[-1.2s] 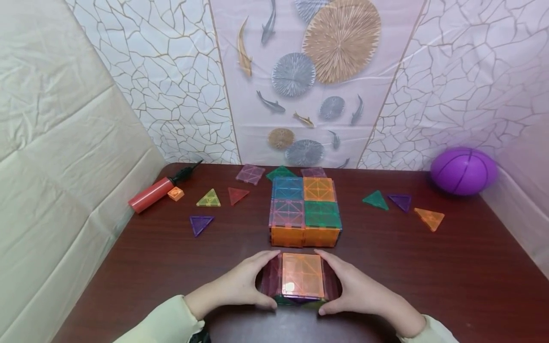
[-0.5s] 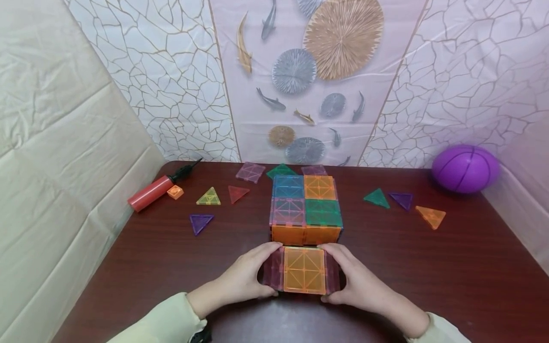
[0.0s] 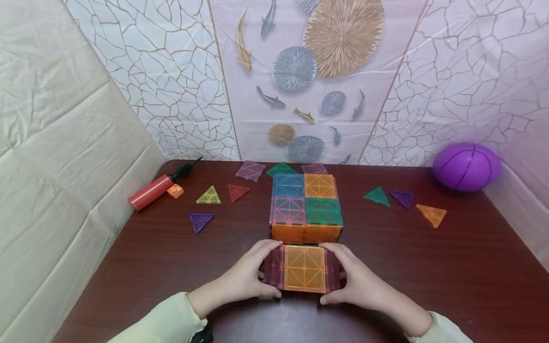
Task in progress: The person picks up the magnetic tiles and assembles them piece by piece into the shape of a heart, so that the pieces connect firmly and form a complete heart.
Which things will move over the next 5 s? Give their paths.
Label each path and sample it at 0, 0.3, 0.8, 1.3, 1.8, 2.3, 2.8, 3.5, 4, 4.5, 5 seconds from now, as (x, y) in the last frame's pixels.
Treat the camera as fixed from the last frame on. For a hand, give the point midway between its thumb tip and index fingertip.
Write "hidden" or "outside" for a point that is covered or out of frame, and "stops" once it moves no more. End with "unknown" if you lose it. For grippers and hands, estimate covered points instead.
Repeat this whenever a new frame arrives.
trapezoid magnetic tile block: (303, 269) (302, 269) (303, 275) (304, 266) (304, 256) (305, 247) (306, 248) (305, 248) (302, 252) (295, 252) (296, 252)
left hand: (288, 265) (289, 258) (286, 258) (288, 258) (286, 250) (287, 239) (285, 235) (285, 236) (283, 234) (278, 229) (279, 229)
right hand: (323, 269) (323, 264) (325, 263) (326, 271) (331, 254) (335, 245) (338, 234) (337, 235) (334, 241) (328, 245) unknown

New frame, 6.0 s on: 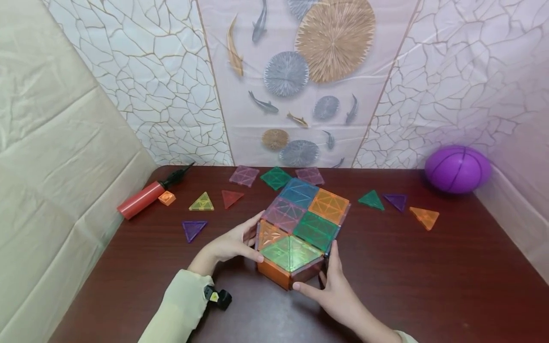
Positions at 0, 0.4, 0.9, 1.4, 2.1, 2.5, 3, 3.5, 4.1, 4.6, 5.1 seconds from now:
purple triangle tile: (193, 229) (193, 229) (193, 229) (193, 229) (192, 228) (192, 228) (192, 229) (193, 231) (223, 225) (265, 242) (281, 250)
orange triangle tile: (425, 217) (425, 217) (425, 217) (425, 217) (423, 217) (426, 217) (426, 218) (408, 218) (360, 213) (323, 230) (307, 243)
left hand: (271, 229) (267, 227) (219, 212) (205, 216) (199, 223) (200, 226) (200, 228) (202, 225) (233, 217) (272, 235) (287, 242)
right hand: (322, 256) (322, 258) (392, 214) (424, 203) (427, 216) (429, 218) (430, 215) (414, 211) (368, 204) (333, 219) (313, 233)

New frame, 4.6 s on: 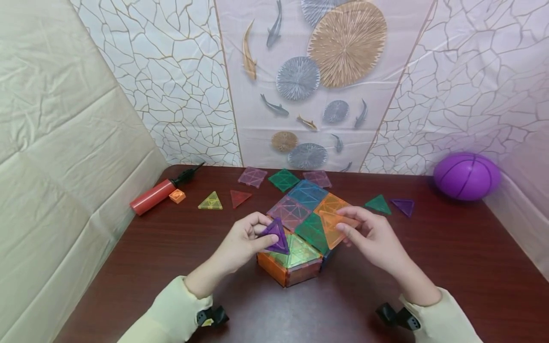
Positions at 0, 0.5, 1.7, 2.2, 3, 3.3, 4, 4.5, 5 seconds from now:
purple triangle tile: (277, 237) (291, 246) (282, 256) (279, 253) (278, 252) (279, 252) (277, 249) (286, 248) (296, 253)
orange triangle tile: (333, 228) (316, 240) (301, 243) (297, 241) (296, 238) (296, 238) (294, 231) (301, 228) (311, 235)
purple triangle tile: (404, 206) (404, 206) (404, 206) (404, 206) (404, 205) (406, 206) (399, 199) (351, 221) (336, 235)
left hand: (280, 234) (295, 241) (293, 242) (289, 240) (289, 239) (289, 239) (286, 233) (294, 232) (303, 237)
right hand: (341, 220) (321, 233) (355, 203) (393, 185) (408, 203) (411, 208) (406, 198) (359, 218) (345, 233)

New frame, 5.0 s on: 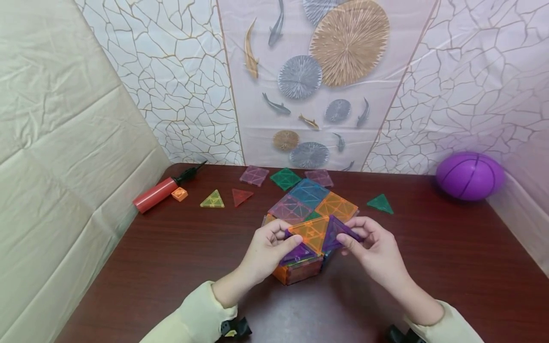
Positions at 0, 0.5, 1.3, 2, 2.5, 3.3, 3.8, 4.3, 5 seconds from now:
purple triangle tile: (297, 252) (319, 272) (343, 275) (342, 276) (339, 281) stops
orange triangle tile: (312, 233) (335, 262) (365, 270) stops
purple triangle tile: (337, 234) (358, 263) (382, 265) (386, 268) (380, 273) stops
left hand: (304, 236) (328, 266) (361, 274) (360, 274) (339, 280) (228, 195) (218, 190) (224, 196) (223, 198)
right hand: (346, 232) (357, 260) (378, 270) (376, 272) (385, 253) (387, 194) (384, 198) (383, 202) (385, 208)

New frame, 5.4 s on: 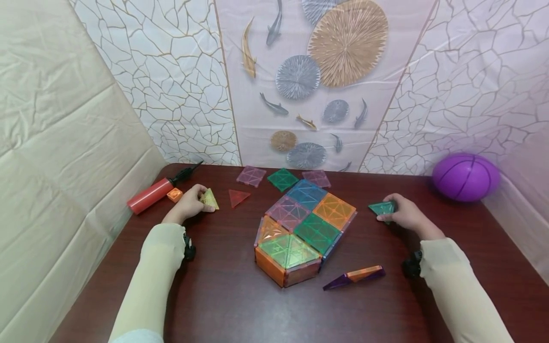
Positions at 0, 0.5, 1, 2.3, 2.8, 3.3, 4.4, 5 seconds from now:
yellow triangle tile: (209, 200) (209, 202) (238, 208) (297, 260) (301, 255) (308, 254) (309, 255) (308, 249)
green triangle tile: (383, 209) (384, 206) (362, 206) (317, 270) (322, 267) (328, 266) (330, 267) (327, 262)
red triangle tile: (238, 196) (238, 196) (238, 196) (238, 196) (238, 196) (238, 196) (231, 202) (242, 209)
left hand: (217, 199) (213, 198) (243, 201) (307, 254) (273, 200) (249, 192) (238, 197) (249, 208)
right hand: (384, 209) (387, 201) (368, 200) (314, 253) (322, 250) (328, 250) (331, 251) (329, 246)

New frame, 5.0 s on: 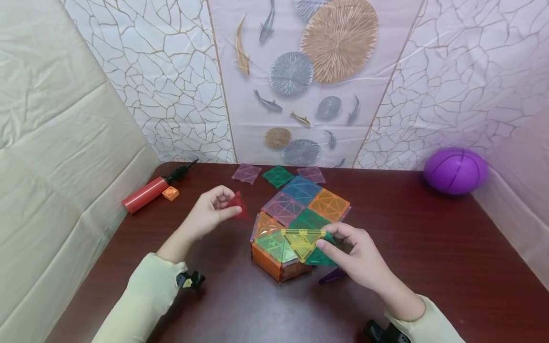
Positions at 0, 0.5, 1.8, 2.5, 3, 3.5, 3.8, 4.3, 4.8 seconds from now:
yellow triangle tile: (303, 242) (299, 244) (304, 301) (303, 306) stops
green triangle tile: (322, 254) (319, 255) (329, 301) (330, 305) stops
red triangle tile: (238, 205) (273, 251) (276, 301) (274, 304) (274, 305) stops
left hand: (245, 204) (281, 248) (295, 304) (294, 309) (295, 306) (277, 233) (261, 183) (258, 176) (254, 174)
right hand: (323, 239) (320, 243) (318, 306) (317, 309) (318, 309) (319, 309) (321, 310) stops

